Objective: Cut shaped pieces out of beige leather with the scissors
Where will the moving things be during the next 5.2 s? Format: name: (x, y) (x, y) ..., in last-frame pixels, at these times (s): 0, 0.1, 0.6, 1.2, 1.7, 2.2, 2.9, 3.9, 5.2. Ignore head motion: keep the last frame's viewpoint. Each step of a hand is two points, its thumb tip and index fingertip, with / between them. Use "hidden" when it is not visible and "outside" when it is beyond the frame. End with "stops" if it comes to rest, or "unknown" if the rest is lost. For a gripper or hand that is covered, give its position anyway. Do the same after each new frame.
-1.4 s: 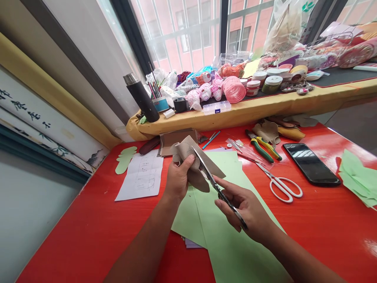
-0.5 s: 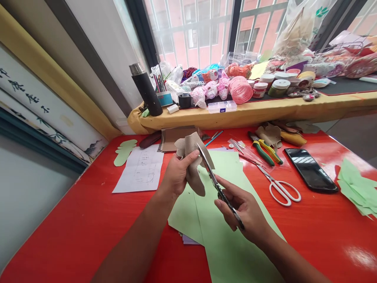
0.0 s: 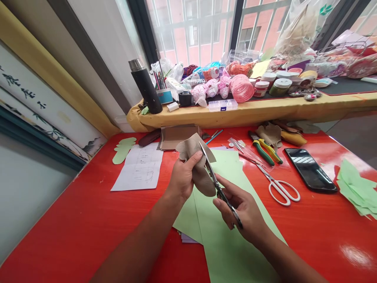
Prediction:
beige leather piece: (197, 161) (197, 160) (194, 159) (191, 159) stops
left hand: (204, 150)/(200, 151) (204, 150)/(200, 153) (201, 150)/(197, 156) (199, 151)/(194, 157) (199, 153)/(195, 160) (198, 154)/(194, 160) (194, 157)/(185, 166) (197, 157)/(190, 160) (198, 153)/(194, 156)

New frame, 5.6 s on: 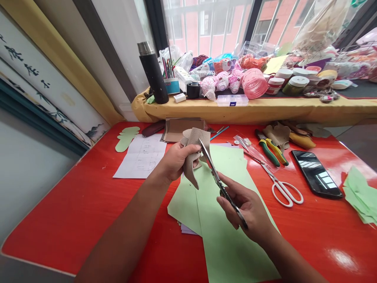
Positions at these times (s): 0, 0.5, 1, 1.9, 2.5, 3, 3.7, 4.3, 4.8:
left hand: (204, 147)/(196, 152) (199, 146)/(190, 156) (202, 146)/(191, 153) (203, 147)/(196, 150) (202, 147)/(195, 149) (203, 147)/(195, 148) (199, 148)/(188, 153) (203, 150)/(194, 153) (200, 149)/(188, 155)

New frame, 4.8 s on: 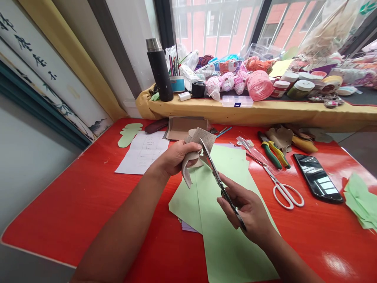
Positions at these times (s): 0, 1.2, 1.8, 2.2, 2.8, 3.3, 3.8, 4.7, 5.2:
left hand: (205, 148)/(193, 153) (199, 149)/(196, 147) (199, 150)/(195, 148) (201, 150)/(198, 148) (197, 145)/(195, 144) (196, 145)/(193, 145) (199, 144)/(193, 144) (203, 142)/(194, 148) (203, 142)/(192, 148)

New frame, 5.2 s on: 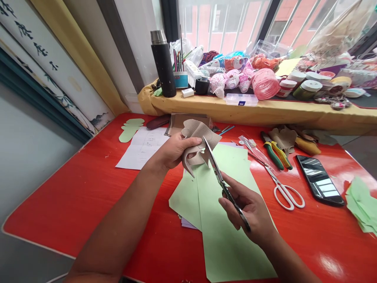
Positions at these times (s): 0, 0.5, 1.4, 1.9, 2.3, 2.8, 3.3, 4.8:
left hand: (206, 139)/(194, 145) (202, 142)/(194, 142) (198, 145)/(190, 145) (198, 146)/(191, 145) (198, 147)/(189, 148) (197, 146)/(186, 148) (197, 148)/(189, 149) (200, 148)/(191, 149)

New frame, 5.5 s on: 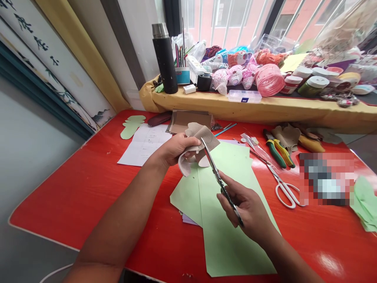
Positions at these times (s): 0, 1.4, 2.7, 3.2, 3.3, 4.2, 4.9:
beige leather piece: (197, 146) (193, 138) (210, 152) (208, 150) (206, 148) (207, 148) (211, 150)
dark-handled metal scissors: (221, 183) (220, 185) (237, 172) (232, 175) (230, 176) stops
left hand: (202, 144)/(193, 147) (197, 134)/(186, 140) (216, 142)/(217, 143) (217, 137)/(212, 136) (213, 135)/(208, 132) (214, 134)/(207, 133) (221, 136)/(212, 136)
right hand: (217, 192)/(212, 170) (216, 193)/(211, 172) (231, 179)/(229, 160) (227, 182)/(223, 161) (226, 184)/(222, 162) (219, 190)/(218, 162) (221, 190)/(219, 164)

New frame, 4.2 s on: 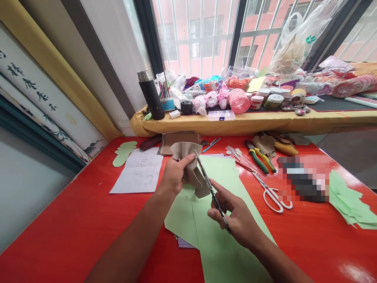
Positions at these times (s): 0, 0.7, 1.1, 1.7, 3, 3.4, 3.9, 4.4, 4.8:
left hand: (196, 154)/(191, 153) (201, 155)/(196, 155) (201, 155)/(197, 154) (197, 152)/(194, 153) (199, 152)/(196, 157) (200, 153)/(196, 157) (202, 154)/(198, 158) stops

